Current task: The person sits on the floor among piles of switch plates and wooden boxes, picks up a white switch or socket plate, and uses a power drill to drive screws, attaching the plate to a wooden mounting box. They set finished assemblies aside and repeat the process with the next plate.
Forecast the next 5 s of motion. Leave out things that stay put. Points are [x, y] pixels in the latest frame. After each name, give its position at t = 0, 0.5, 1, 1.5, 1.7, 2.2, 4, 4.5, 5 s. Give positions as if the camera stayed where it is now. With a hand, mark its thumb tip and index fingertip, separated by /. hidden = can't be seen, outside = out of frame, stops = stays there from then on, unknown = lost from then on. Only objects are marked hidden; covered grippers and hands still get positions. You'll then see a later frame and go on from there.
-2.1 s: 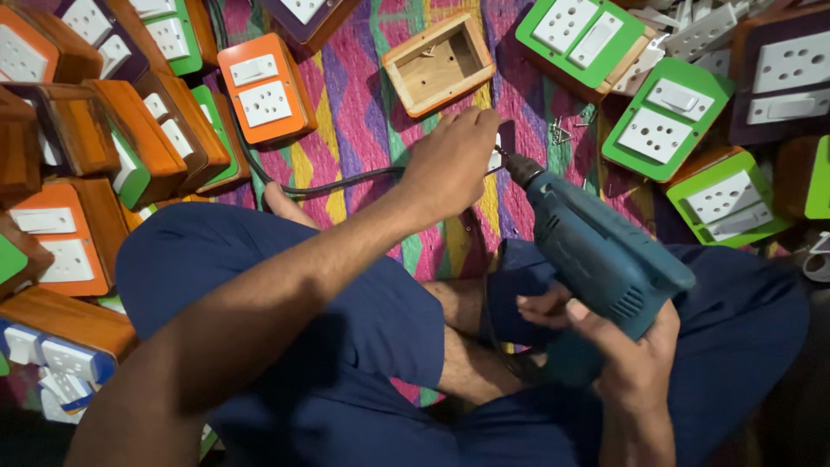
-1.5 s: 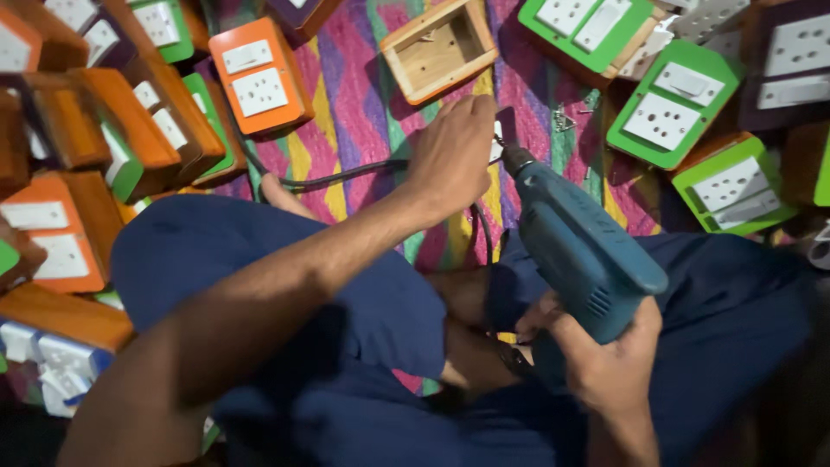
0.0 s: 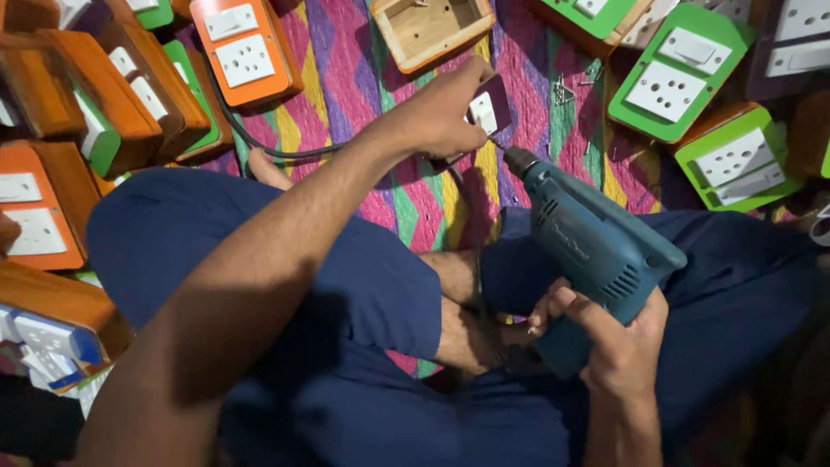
teal power drill: [594, 241] [603, 226] [609, 241] [601, 238] [599, 235] [591, 235] hidden hidden [600, 244]
purple switch plate: [477, 117] [485, 107] [489, 119] [481, 122] [481, 122] [478, 125] [458, 132] [461, 125] [460, 117]
left hand: [474, 132]/[486, 83] [486, 129]/[494, 75] [487, 141]/[495, 88] [480, 136]/[481, 108] [483, 135]/[488, 102] [476, 139]/[483, 105] [472, 165]/[478, 140] [449, 173]/[453, 146] [441, 149]/[469, 93]
right hand: [568, 296]/[567, 260] [578, 278]/[578, 248] [586, 294]/[584, 258] [577, 288]/[576, 257] [575, 283]/[571, 253] [565, 282]/[564, 249] unknown

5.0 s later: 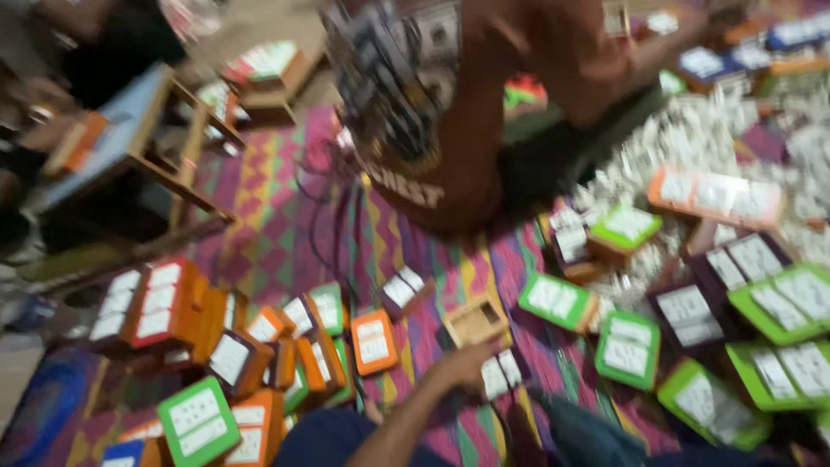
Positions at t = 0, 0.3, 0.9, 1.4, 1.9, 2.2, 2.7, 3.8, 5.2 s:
teal power drill: [586, 432] [599, 458] [593, 437] [592, 446] [591, 450] [593, 449] [592, 455] [584, 448] [574, 437]
purple switch plate: [499, 372] [524, 359] [528, 367] [530, 376] [529, 375] [532, 366] [526, 367] [513, 369] [514, 367]
left hand: [491, 392]/[502, 359] [505, 375]/[508, 349] [511, 382]/[518, 358] [511, 388]/[514, 369] [510, 386]/[511, 367] [513, 374]/[514, 362] [511, 382]/[507, 361] [508, 394]/[505, 364] [512, 392]/[510, 361]
right hand: outside/[581, 437] outside outside/[589, 459] outside/[590, 466] outside outside/[596, 461] outside/[586, 454] outside/[584, 462] outside/[573, 455]

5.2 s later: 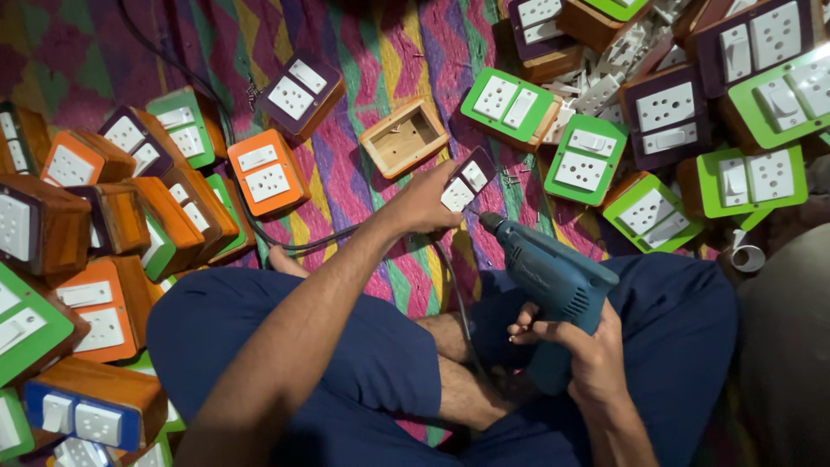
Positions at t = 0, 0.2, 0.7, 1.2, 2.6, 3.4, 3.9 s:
teal power drill: [555, 275] [555, 273] [556, 279] [559, 283] [555, 278] [538, 228] [538, 228]
purple switch plate: [463, 187] [463, 186] [464, 188] [462, 190] [458, 146] [566, 255] [561, 251]
left hand: [460, 216]/[458, 180] [459, 217]/[457, 180] [461, 218]/[460, 177] [458, 222]/[459, 181] [456, 161]/[462, 154] [564, 254]/[554, 268] [556, 233]/[551, 254]
right hand: [544, 325]/[536, 283] [542, 324]/[534, 281] [542, 321]/[539, 293] [541, 315]/[540, 301] [561, 302]/[574, 301] [568, 259]/[589, 248] [534, 270]/[567, 257]

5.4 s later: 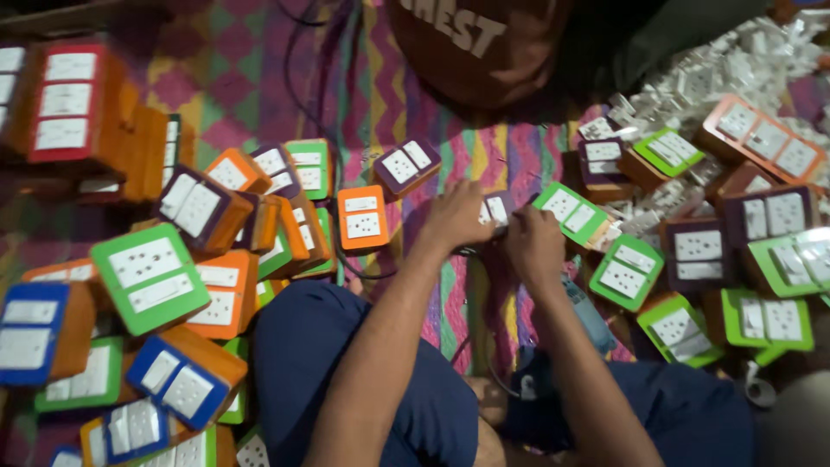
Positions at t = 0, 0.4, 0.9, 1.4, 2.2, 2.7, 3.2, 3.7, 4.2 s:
teal power drill: [586, 318] [586, 318] [586, 318] [586, 318] [586, 318] [586, 318] [586, 318] [606, 313] [578, 297]
purple switch plate: [490, 211] [492, 204] [328, 149] [319, 156] stops
orange-sided wooden mounting box: [477, 231] [480, 220] [342, 175] [329, 185] stops
purple-faced socket box: [409, 166] [409, 166] [409, 166] [427, 160] [378, 143] [374, 152] stops
green switch plate: [628, 271] [628, 271] [628, 271] [628, 271] [633, 266] [499, 275] [486, 255] [538, 301] [497, 302]
pale wooden mounting box: hidden hidden hidden hidden hidden [543, 296] [504, 276] [579, 334] [527, 329]
left hand: [498, 226]/[482, 188] [503, 230]/[489, 174] [366, 150]/[313, 131] [455, 182]/[457, 136] [414, 159]/[398, 134] [493, 290]/[529, 235] [489, 288]/[487, 241] [539, 326]/[534, 287] [483, 329]/[475, 288]
right hand: [515, 218]/[519, 214] [654, 288]/[657, 285] [695, 293]/[700, 291] [679, 288]/[692, 290] [611, 275]/[678, 272] [538, 333]/[556, 268] outside outside [628, 303]/[605, 289]

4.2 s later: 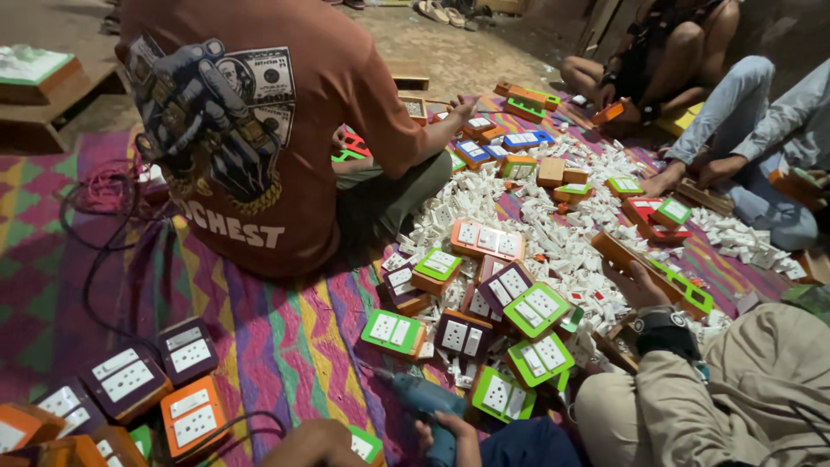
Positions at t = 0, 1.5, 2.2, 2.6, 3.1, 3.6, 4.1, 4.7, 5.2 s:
teal power drill: [431, 405] [496, 457] outside outside [483, 457] [458, 463] [449, 460] [429, 428] [453, 430]
green switch plate: [361, 446] [364, 358] [360, 369] [358, 379] [360, 383] [369, 390] [366, 393] [367, 386] [376, 386]
pale wooden mounting box: [376, 458] [352, 428] stops
left hand: outside/[327, 441] [379, 375]/[376, 356] [367, 382]/[363, 363] [372, 389]/[366, 365] [367, 399]/[354, 366] [359, 402]/[377, 370] [357, 403]/[349, 381] [361, 401]/[356, 374] [367, 405]/[373, 366]
right hand: [444, 391]/[430, 387] outside/[470, 440] outside/[465, 440] outside/[454, 434] outside/[458, 448] outside/[440, 455] outside/[449, 462] [645, 274]/[619, 258] [548, 354]/[531, 332]

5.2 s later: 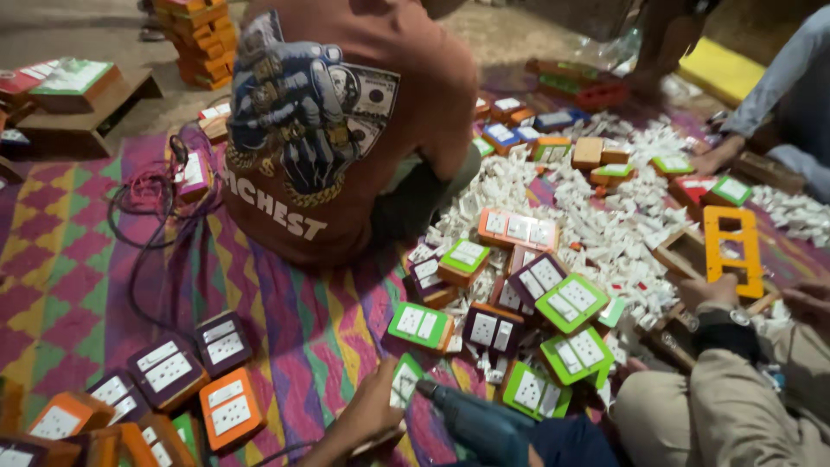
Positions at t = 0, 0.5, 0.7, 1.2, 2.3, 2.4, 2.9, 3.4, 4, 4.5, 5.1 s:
teal power drill: [486, 428] [483, 438] [481, 442] [484, 439] [479, 445] [479, 446] [477, 448] [474, 450] [486, 447] stops
left hand: [395, 403]/[400, 364] [397, 391]/[397, 367] [397, 396]/[394, 378] [401, 399]/[396, 379] [398, 374]/[397, 369] [397, 375]/[396, 372] [398, 376]/[397, 370] [399, 378]/[398, 372] [396, 374]/[393, 370] [398, 374]/[396, 372] [396, 382]/[395, 381]
right hand: [588, 353]/[568, 328] outside/[480, 459] outside/[484, 459] outside/[483, 454] outside/[479, 453] outside/[478, 453] outside/[476, 454] outside/[473, 458] outside/[482, 456] outside/[480, 452] outside/[487, 454]

